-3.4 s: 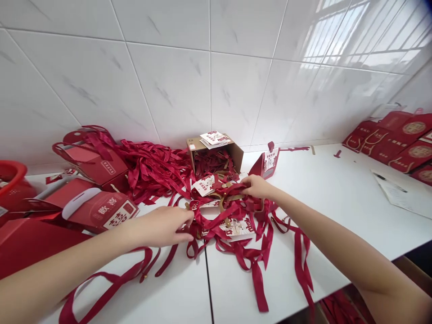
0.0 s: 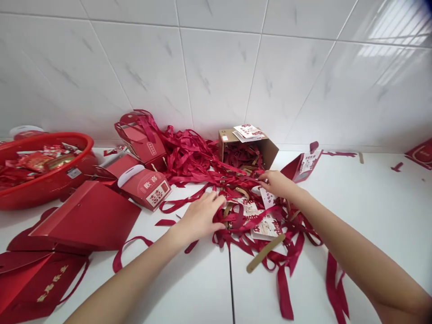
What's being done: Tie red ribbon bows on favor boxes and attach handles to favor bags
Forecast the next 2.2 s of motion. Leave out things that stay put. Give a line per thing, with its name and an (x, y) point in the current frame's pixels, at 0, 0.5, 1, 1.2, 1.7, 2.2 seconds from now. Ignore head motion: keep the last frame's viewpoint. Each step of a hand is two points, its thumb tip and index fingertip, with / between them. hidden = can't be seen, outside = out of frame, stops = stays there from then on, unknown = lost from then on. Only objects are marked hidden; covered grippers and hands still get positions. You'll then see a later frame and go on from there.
small bunch of red satin ribbons: (231, 219) (224, 216) (136, 132) (248, 188) (271, 204) (269, 188)
red satin ribbon strip: (284, 290) (284, 290) (284, 290) (284, 290) (284, 290) (311, 272)
left hand: (224, 228)/(223, 208) (213, 208)/(214, 210) (149, 131)/(163, 129) (251, 191)/(257, 187) (271, 208)/(270, 201) (272, 186)/(270, 181)
right hand: (259, 183)/(258, 185) (267, 232)/(266, 213) (280, 238)/(267, 226) (301, 231)/(297, 232) (302, 268)/(302, 258) (319, 239)/(313, 244)

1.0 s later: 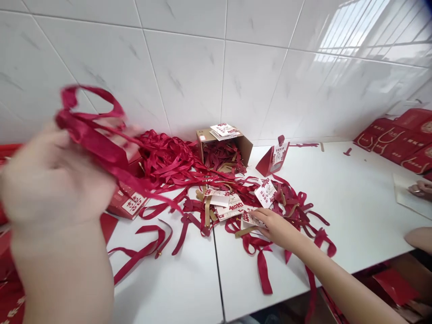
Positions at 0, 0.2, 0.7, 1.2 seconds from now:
small bunch of red satin ribbons: (98, 135) (225, 183) (251, 197) (246, 182)
red satin ribbon strip: (263, 270) (263, 270) (263, 270) (284, 248)
left hand: (113, 134)/(128, 132) (227, 185)/(233, 180) (251, 200)/(250, 194) (249, 179)/(247, 175)
right hand: (259, 225)/(248, 216) (275, 215)/(273, 217) (279, 248)/(279, 239) (290, 219)/(286, 225)

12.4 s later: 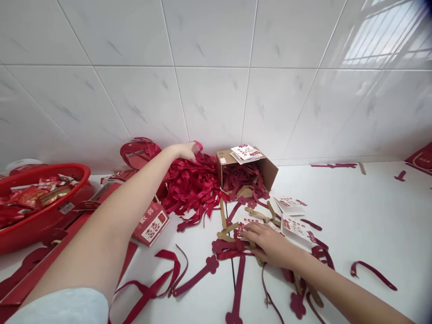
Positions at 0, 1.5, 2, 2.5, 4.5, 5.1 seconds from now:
looped red satin ribbon: (150, 286) (150, 286) (150, 286) (164, 274) hidden hidden
pile of bag handles and printed tags: (270, 236) (270, 236) (270, 236) (270, 236) (270, 236) (257, 232)
left hand: (205, 150)/(203, 147) (187, 136)/(183, 123) (204, 225)/(199, 219) (201, 242)/(201, 242) unknown
right hand: (254, 245)/(239, 235) (362, 228)/(349, 205) (371, 239)/(353, 212) unknown

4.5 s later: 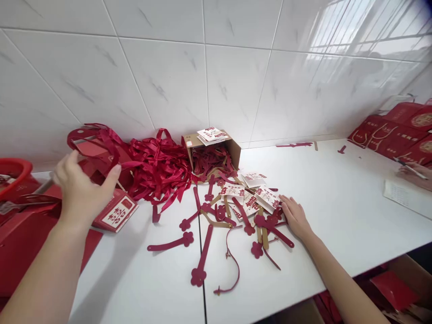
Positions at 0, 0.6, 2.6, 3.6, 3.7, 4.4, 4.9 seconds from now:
pile of bag handles and printed tags: (238, 212) (222, 207) (211, 161) (211, 172) stops
plain red favor box: (34, 248) (34, 248) (34, 248) (34, 248) (34, 248) (168, 278) (174, 276)
right hand: (283, 204)/(278, 196) (224, 211)/(231, 195) (216, 152)/(219, 157) (175, 222)/(167, 220) (172, 221)/(165, 219) (168, 269)/(160, 254) (225, 166)/(224, 161)

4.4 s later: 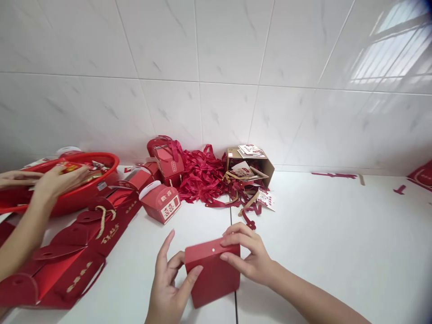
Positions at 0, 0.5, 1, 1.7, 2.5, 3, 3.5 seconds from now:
plain red favor box: (213, 270) (218, 271) (222, 272) (225, 272) (224, 275) (223, 276) (210, 278)
white printed card tag: hidden (270, 187) (284, 158) (222, 264) (224, 270) (224, 270) (207, 271)
right hand: (224, 258)/(221, 242) (265, 181)/(264, 176) (297, 164)/(299, 162) (222, 266)/(225, 256) (224, 265)/(223, 257) (221, 268)/(221, 260) (205, 206)/(206, 203)

